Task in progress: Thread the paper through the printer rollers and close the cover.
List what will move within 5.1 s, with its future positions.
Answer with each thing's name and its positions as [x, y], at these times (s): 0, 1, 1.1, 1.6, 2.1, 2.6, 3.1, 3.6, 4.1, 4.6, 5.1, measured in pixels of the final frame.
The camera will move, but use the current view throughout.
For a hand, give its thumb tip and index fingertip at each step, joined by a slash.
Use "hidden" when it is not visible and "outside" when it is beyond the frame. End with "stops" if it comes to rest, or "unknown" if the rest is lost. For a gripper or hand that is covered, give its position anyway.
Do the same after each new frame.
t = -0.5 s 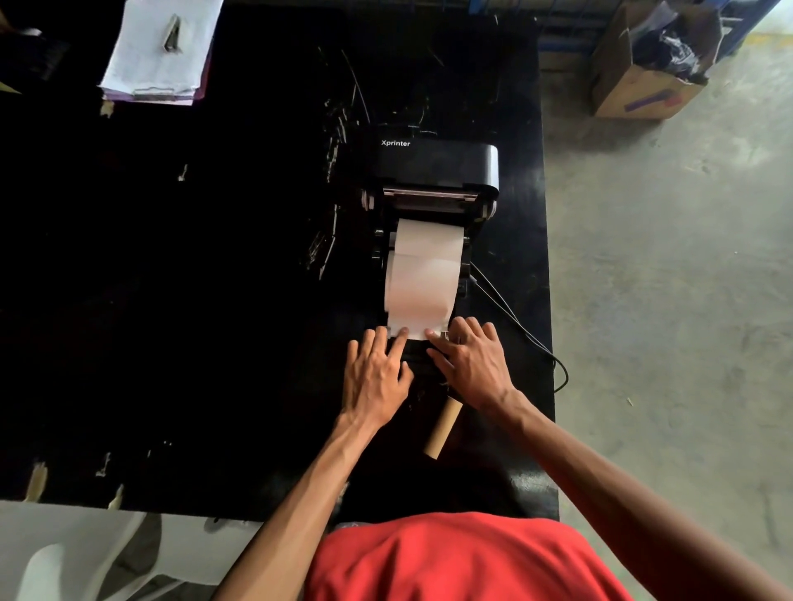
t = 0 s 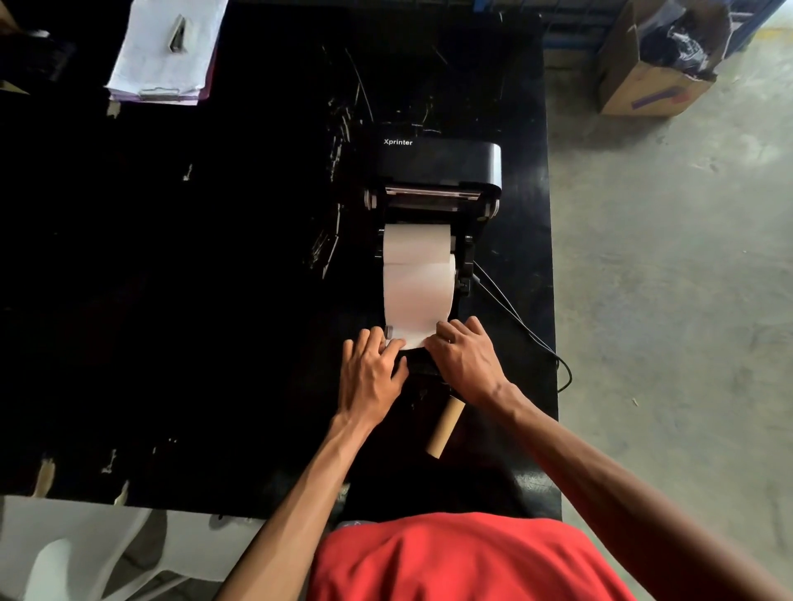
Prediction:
white label paper strip: [418, 295] [418, 337] [418, 338] [419, 350] [414, 408] stops
black printer cover: [434, 175] [434, 175] [434, 175] [434, 175] [437, 177] [429, 252] [421, 303] stops
left hand: [401, 361]/[397, 345] [395, 402]/[398, 373] [394, 402]/[397, 373] [392, 408]/[391, 394] [375, 174]/[372, 181] [366, 253]/[369, 263] [367, 339]/[358, 346] [368, 345]/[357, 345] [367, 345]/[367, 339] stops
right hand: [434, 348]/[435, 351] [432, 401]/[424, 380] [431, 401]/[423, 379] [446, 391]/[441, 382] [514, 157]/[491, 204] [501, 256]/[481, 313] [470, 349]/[466, 353] [465, 356]/[470, 344] [467, 359]/[478, 334] stops

